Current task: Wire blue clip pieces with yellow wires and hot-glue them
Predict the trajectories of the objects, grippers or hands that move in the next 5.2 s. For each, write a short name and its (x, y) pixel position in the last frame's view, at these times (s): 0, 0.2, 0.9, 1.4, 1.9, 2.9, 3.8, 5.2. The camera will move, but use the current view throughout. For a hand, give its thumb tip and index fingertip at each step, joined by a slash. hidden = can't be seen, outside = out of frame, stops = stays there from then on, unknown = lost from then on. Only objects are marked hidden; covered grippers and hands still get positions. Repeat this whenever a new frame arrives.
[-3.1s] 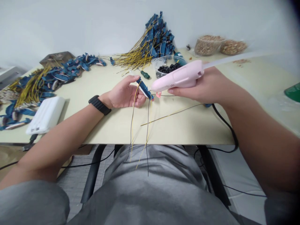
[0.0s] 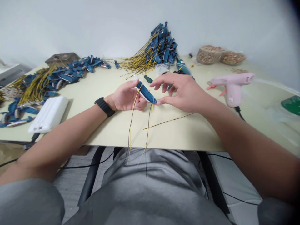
blue clip piece with yellow wires: (147, 93) (147, 93) (148, 92) (148, 92) (147, 92) (148, 99) (158, 100) (161, 98)
left hand: (138, 70)/(136, 104) (137, 67)/(135, 104) (138, 69)/(139, 100) (141, 69)/(139, 102) (144, 76)/(145, 99) (147, 81)/(152, 97) (156, 109)/(147, 104) (138, 108)/(140, 103)
right hand: (153, 105)/(149, 91) (154, 105)/(150, 92) (154, 104)/(152, 91) (154, 104)/(152, 91) (154, 104)/(152, 92) (154, 115)/(141, 86) (159, 112)/(155, 96) (161, 110)/(158, 93)

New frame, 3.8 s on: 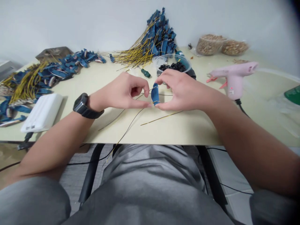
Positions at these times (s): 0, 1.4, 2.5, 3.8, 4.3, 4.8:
blue clip piece with yellow wires: (155, 94) (158, 92) (158, 100) stops
left hand: (153, 104)/(144, 99) (135, 103)/(137, 98) (138, 92)/(140, 90) (147, 95)/(149, 98) (147, 97)/(148, 101) (146, 98)/(146, 103)
right hand: (156, 108)/(152, 90) (159, 105)/(155, 87) (160, 109)/(158, 97) (157, 110)/(156, 98) stops

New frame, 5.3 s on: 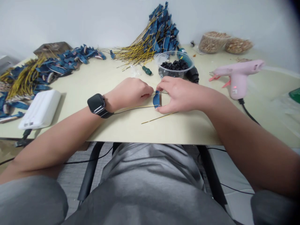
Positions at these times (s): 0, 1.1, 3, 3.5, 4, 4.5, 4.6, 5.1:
left hand: (146, 95)/(145, 101) (121, 92)/(121, 96) (146, 96)/(147, 102) (142, 95)/(143, 101) (141, 95)/(140, 101) (134, 93)/(134, 98) (139, 92)/(140, 97) (146, 106)/(148, 109)

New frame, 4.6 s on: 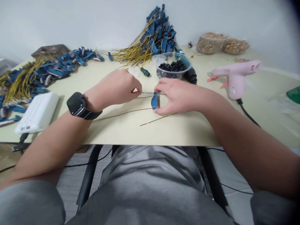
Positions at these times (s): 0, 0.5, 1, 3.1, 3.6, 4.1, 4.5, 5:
blue clip piece with yellow wires: (155, 101) (155, 102) (155, 102) (151, 105) (150, 106) (149, 107) (148, 109) (148, 109)
blue clip piece with yellow wires: hidden hidden hidden (225, 84) outside outside outside (171, 12)
left hand: (138, 93)/(138, 99) (145, 108)/(146, 111) (143, 108)/(145, 111) (225, 93)/(215, 80) unknown
right hand: (157, 111)/(155, 99) (157, 110)/(156, 99) (157, 111)/(157, 100) (152, 112)/(153, 103) (150, 113)/(150, 99) (149, 114)/(151, 102) (147, 118)/(150, 102) (148, 116)/(148, 101)

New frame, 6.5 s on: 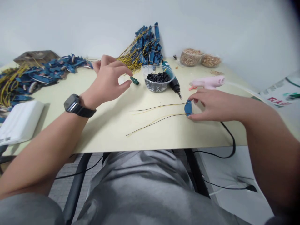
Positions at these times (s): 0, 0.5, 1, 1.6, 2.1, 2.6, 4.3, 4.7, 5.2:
left hand: (134, 84)/(136, 80) (136, 90)/(140, 87) (136, 87)/(139, 83) (128, 96)/(128, 99) unknown

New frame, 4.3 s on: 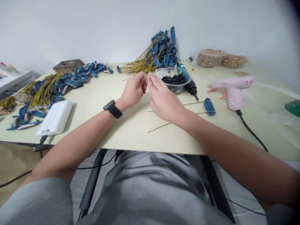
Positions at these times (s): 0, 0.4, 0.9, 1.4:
left hand: (146, 76)/(145, 88) (131, 76)/(134, 83) unknown
right hand: (153, 98)/(141, 78) (150, 100)/(139, 74) (147, 101)/(138, 75) (147, 103)/(135, 72)

